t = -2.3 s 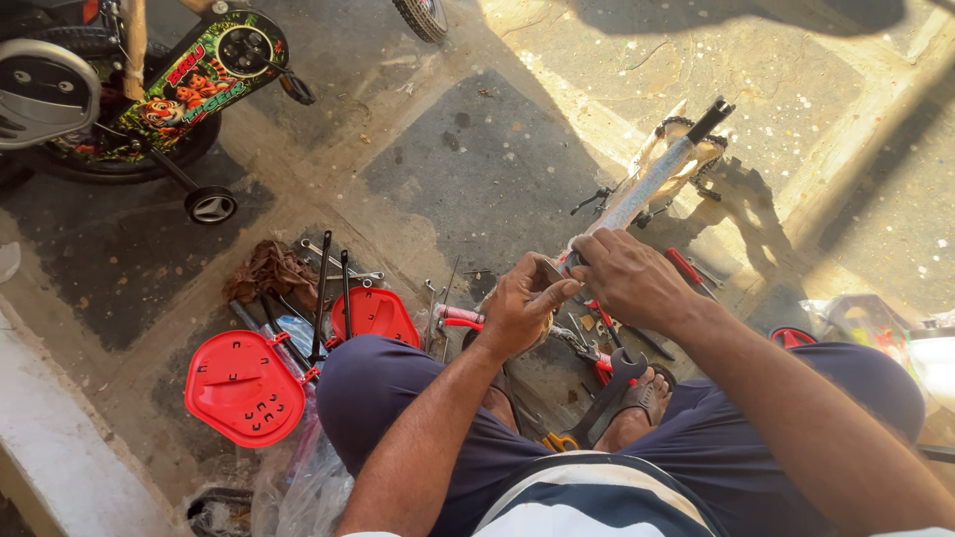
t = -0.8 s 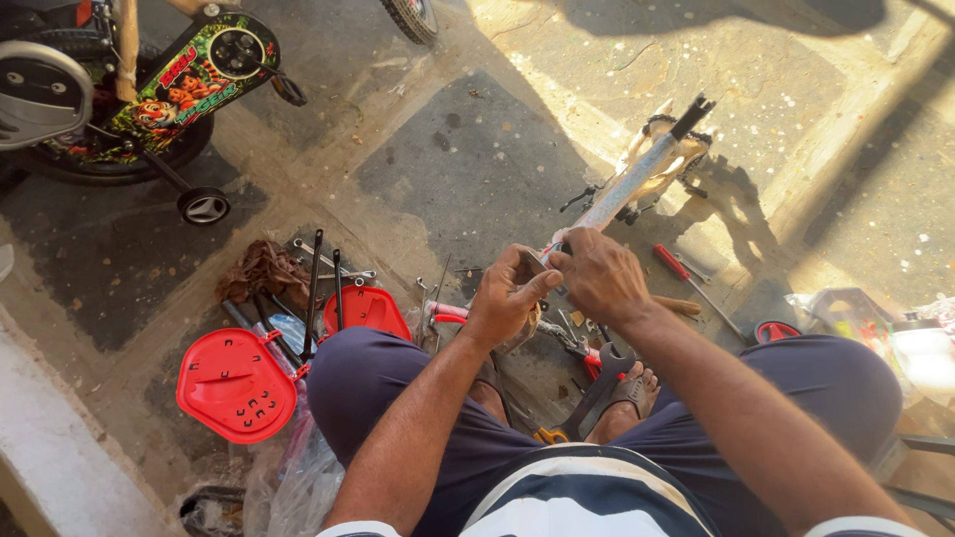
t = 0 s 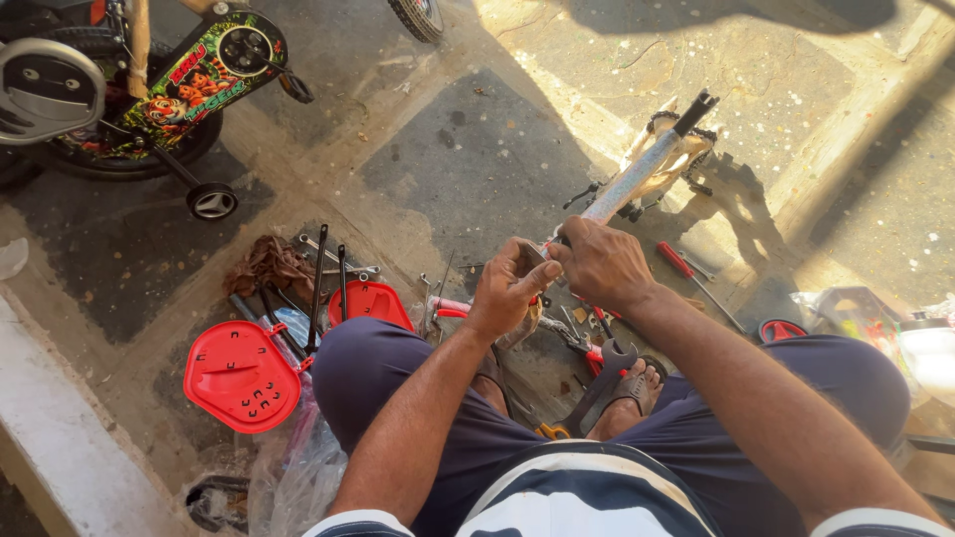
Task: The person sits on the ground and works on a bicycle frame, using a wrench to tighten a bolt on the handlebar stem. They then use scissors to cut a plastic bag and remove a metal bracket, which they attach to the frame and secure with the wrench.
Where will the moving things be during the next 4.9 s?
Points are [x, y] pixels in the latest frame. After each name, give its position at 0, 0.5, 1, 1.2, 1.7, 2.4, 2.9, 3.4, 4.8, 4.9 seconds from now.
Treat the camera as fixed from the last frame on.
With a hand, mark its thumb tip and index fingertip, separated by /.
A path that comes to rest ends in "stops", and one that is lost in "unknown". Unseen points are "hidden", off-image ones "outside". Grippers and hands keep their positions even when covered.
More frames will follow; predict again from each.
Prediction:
large double open-ended wrench: [597, 392] [593, 391] [593, 396] [594, 398] [710, 267] [701, 283] [638, 279] [715, 280] [628, 292] [620, 303]
wrapped white and pink bicycle frame: [624, 189] [610, 181] [604, 175] [604, 180] [587, 184] [614, 168] [615, 169] [608, 173] [609, 167] [605, 164]
metal bracket: [534, 255] [524, 257] [526, 259] [527, 264] [512, 242] [535, 233] [539, 245] stops
left hand: [555, 267]/[543, 265] [546, 265]/[537, 263] [547, 277]/[538, 269] [549, 279]/[540, 272] [530, 250]/[524, 249] [552, 241]/[546, 241] [552, 249]/[543, 243] [601, 311]/[583, 289] [541, 234]/[543, 228] [540, 235]/[542, 232]
right hand: [550, 248]/[570, 243] [584, 409]/[580, 396] [589, 415]/[584, 405] [588, 416]/[587, 407] [707, 283]/[708, 283] [681, 249]/[673, 259] [612, 256]/[617, 269] [718, 274]/[724, 264] [608, 265]/[606, 265] [603, 275]/[594, 274]

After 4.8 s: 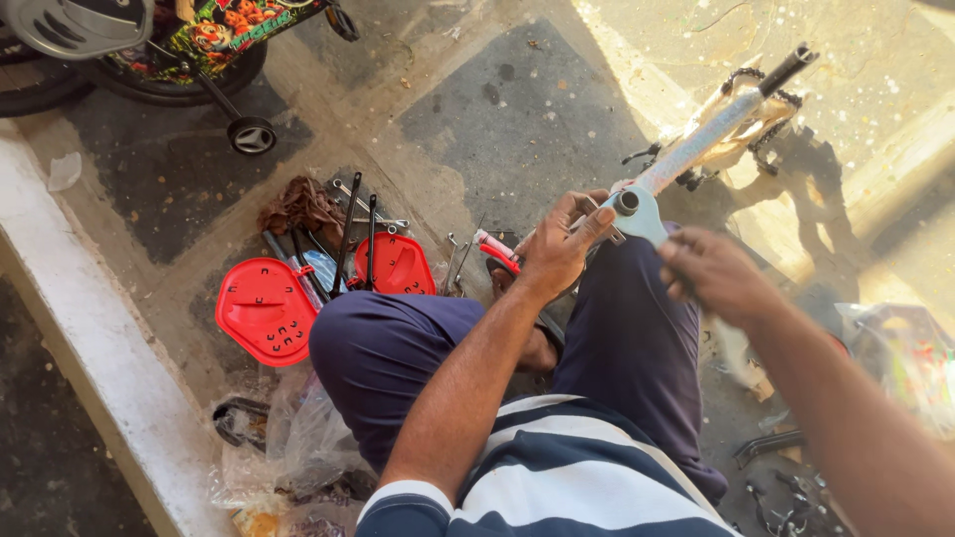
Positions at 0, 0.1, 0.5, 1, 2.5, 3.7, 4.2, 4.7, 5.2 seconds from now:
large double open-ended wrench: [686, 280] [678, 291] [705, 208] [708, 219] [702, 191] [676, 294] [672, 280] [693, 259] [700, 202]
wrapped white and pink bicycle frame: [695, 145] [691, 141] [689, 139] [688, 141] [697, 141] [685, 135] [682, 129] [682, 137] [682, 138]
metal bracket: [600, 215] [600, 213] [599, 212] [600, 214] [598, 212] [591, 200] [589, 194] [590, 202] [588, 202]
left hand: [605, 207]/[605, 200] [604, 208]/[604, 205] [601, 207]/[601, 207] [601, 207]/[601, 204] [627, 231]/[601, 211] [617, 226]/[594, 218] [613, 221]/[594, 209] [615, 225]/[599, 202] [615, 225]/[596, 213]
right hand: [668, 249]/[663, 248] [661, 259]/[649, 256] [663, 198]/[665, 206] [677, 205]/[674, 225] [663, 184]/[661, 191] [654, 243]/[642, 254] [646, 233]/[636, 246] [659, 218]/[650, 233] [660, 199]/[653, 212]

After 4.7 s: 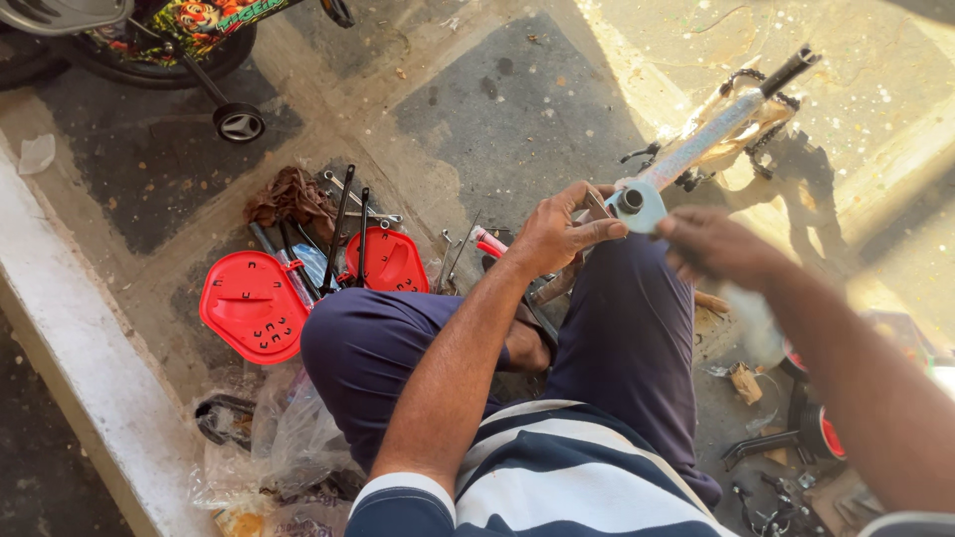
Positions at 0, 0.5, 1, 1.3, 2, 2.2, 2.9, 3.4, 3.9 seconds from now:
large double open-ended wrench: [698, 265] [708, 208] [710, 224] [644, 312] [736, 303] [743, 317] [751, 333] [754, 339] [748, 344]
wrapped white and pink bicycle frame: [697, 142] [698, 143] [693, 141] [693, 138] [707, 144] [709, 147] [720, 154] [723, 156] [718, 148]
metal bracket: [598, 204] [597, 204] [594, 206] [591, 203] hidden hidden [663, 237] stops
left hand: [625, 229]/[606, 205] [624, 230]/[603, 216] [621, 233]/[598, 221] [618, 228]/[598, 214] [649, 207]/[644, 198] [647, 214]/[640, 190] [657, 218]/[673, 203] [657, 226]/[636, 196] [674, 224]/[653, 197]
right hand: [666, 223]/[655, 238] [667, 204]/[659, 216] [677, 205]/[666, 222] [640, 251]/[627, 260] [723, 249]/[706, 259] [732, 266]/[717, 281] [740, 281]/[728, 302] [741, 288]/[727, 305] [736, 288]/[723, 307]

